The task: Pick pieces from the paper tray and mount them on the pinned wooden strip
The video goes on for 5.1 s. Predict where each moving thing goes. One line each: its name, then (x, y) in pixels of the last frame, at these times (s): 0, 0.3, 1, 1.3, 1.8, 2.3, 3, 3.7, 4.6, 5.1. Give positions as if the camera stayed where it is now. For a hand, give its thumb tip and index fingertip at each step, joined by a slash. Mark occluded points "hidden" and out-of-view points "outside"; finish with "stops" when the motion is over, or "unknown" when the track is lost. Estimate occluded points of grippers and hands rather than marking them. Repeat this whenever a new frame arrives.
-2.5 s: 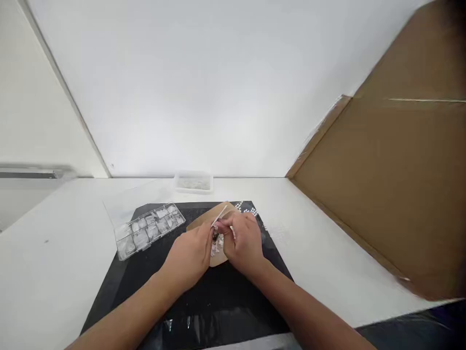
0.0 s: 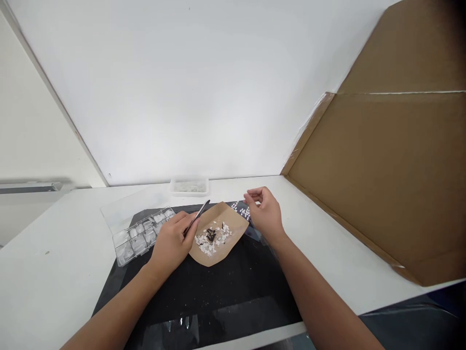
black nail file: (196, 218) (196, 219) (195, 218) (195, 217) (195, 218) (197, 219) (202, 223) (204, 223) (208, 220) (209, 220)
clear artificial nail tip: (245, 195) (259, 194) (265, 194) (261, 199) hidden hidden hidden hidden hidden hidden
clear artificial nail tip: hidden hidden hidden hidden (262, 205) (218, 210) (211, 215) (210, 218) (212, 215) (215, 213)
left hand: (197, 220)/(201, 217) (197, 220)/(201, 214) (196, 220)/(200, 214) (196, 220)/(199, 216) (196, 220)/(200, 216) (200, 222)/(203, 224) (205, 227)/(211, 225) (205, 226)/(213, 226) (203, 231)/(209, 226) (205, 231)/(210, 232)
right hand: (246, 193)/(248, 193) (261, 196)/(260, 194) (272, 189)/(268, 192) (265, 199)/(260, 201) (264, 205)/(262, 207) (221, 213)/(220, 210) (216, 218)/(212, 217) (214, 219)/(214, 222) (219, 214)/(219, 225) (221, 213)/(222, 223)

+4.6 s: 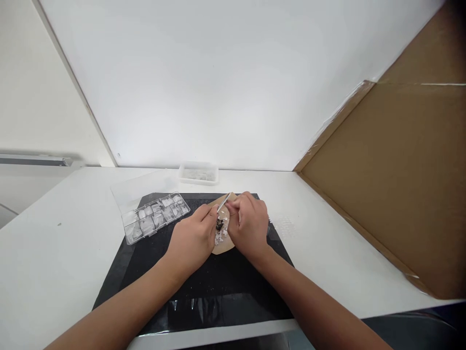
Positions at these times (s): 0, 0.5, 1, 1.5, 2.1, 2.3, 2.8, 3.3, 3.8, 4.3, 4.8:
black nail file: (219, 209) (221, 209) (220, 211) (220, 210) (219, 209) (217, 210) (219, 212) (207, 209) (196, 213) (198, 213) (201, 213)
clear artificial nail tip: (224, 205) (228, 202) (225, 208) (221, 212) (223, 207) (218, 212) (220, 213) hidden hidden hidden hidden
left hand: (214, 219)/(219, 215) (216, 220)/(220, 222) (216, 221)/(220, 223) (213, 220)/(218, 213) (215, 219)/(220, 220) (217, 216)/(218, 229) (221, 216)/(221, 232) (215, 206)/(214, 211) (207, 200)/(206, 201) (210, 202)/(209, 205) (213, 204)/(211, 205)
right hand: (231, 205)/(231, 216) (234, 204)/(235, 214) (233, 204)/(234, 215) (228, 206)/(229, 216) (228, 205)/(229, 215) (226, 206)/(228, 218) (227, 205)/(231, 218) (280, 179)/(278, 185) (303, 188)/(296, 188) (302, 188)/(287, 183) (300, 187)/(282, 179)

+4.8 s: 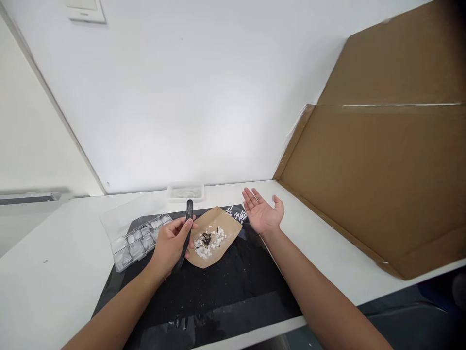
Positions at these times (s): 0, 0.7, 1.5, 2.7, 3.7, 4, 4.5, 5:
black nail file: (186, 229) (185, 225) (187, 225) (190, 225) (195, 226) (197, 226) (180, 230) (169, 225)
left hand: (196, 219)/(197, 221) (193, 218)/(195, 222) (194, 219)/(196, 223) (196, 222)/(199, 225) (201, 224)/(204, 235) (201, 225)/(206, 235) (186, 214)/(191, 214) (174, 210)/(178, 208)
right hand: (273, 194)/(257, 189) (252, 193)/(249, 192) (253, 189)/(253, 190) (236, 198)/(239, 205) (213, 219)/(216, 223) (211, 224)/(212, 227) (257, 191)/(252, 195) (260, 194)/(255, 194)

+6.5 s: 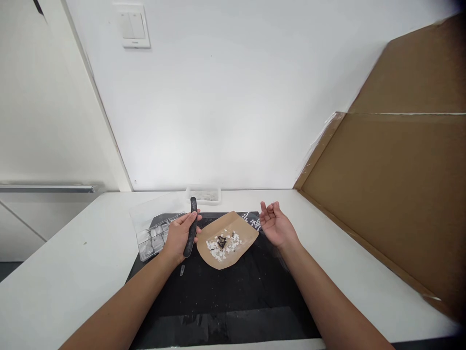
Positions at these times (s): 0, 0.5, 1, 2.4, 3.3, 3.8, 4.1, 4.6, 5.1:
black nail file: (192, 227) (200, 230) (204, 229) (221, 230) stops
left hand: (199, 212)/(200, 212) (208, 217)/(210, 216) (213, 219)/(214, 221) (223, 233)/(218, 252) (222, 232)/(214, 252) (222, 232)/(216, 252) (224, 233)/(217, 252) (224, 234)/(216, 253) (224, 235)/(219, 250)
right hand: (274, 201)/(274, 205) (266, 201)/(266, 206) (267, 199)/(266, 206) (230, 220)/(232, 225) (230, 219)/(233, 228) (231, 218)/(234, 227) (231, 218)/(234, 228) (230, 219)/(233, 228) (228, 221)/(232, 229)

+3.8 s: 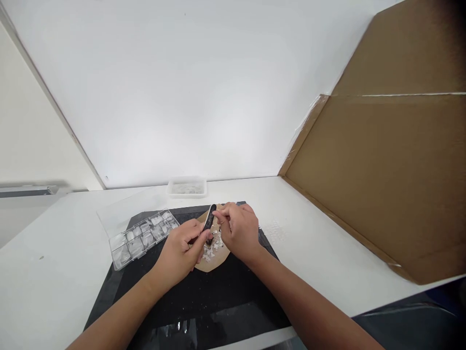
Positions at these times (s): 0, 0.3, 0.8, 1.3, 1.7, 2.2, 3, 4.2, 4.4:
black nail file: (208, 225) (208, 226) (208, 226) (206, 226) (206, 227) (201, 226) (195, 223) stops
left hand: (208, 231)/(201, 252) (209, 231)/(203, 253) (209, 232)/(202, 254) (210, 233)/(205, 249) (211, 234)/(210, 243) (206, 229)/(206, 236) (202, 224)/(202, 230) stops
right hand: (217, 213)/(221, 223) (217, 214)/(221, 223) (216, 215)/(220, 224) (214, 217)/(219, 225) (220, 213)/(222, 221) (255, 189)/(245, 197) (271, 193)/(250, 188) (252, 190)/(251, 199) (249, 190)/(245, 198)

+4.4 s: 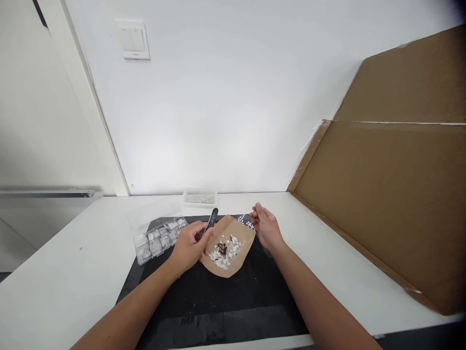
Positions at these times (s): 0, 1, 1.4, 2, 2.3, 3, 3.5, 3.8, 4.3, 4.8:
right hand: (257, 202)/(253, 210) (246, 208)/(246, 206) (247, 206)/(245, 210) (243, 209)/(244, 214) (242, 210)/(244, 215) (245, 209)/(246, 212) (243, 211)/(243, 206) (241, 212)/(240, 211) (243, 211)/(243, 211) (243, 211)/(244, 212)

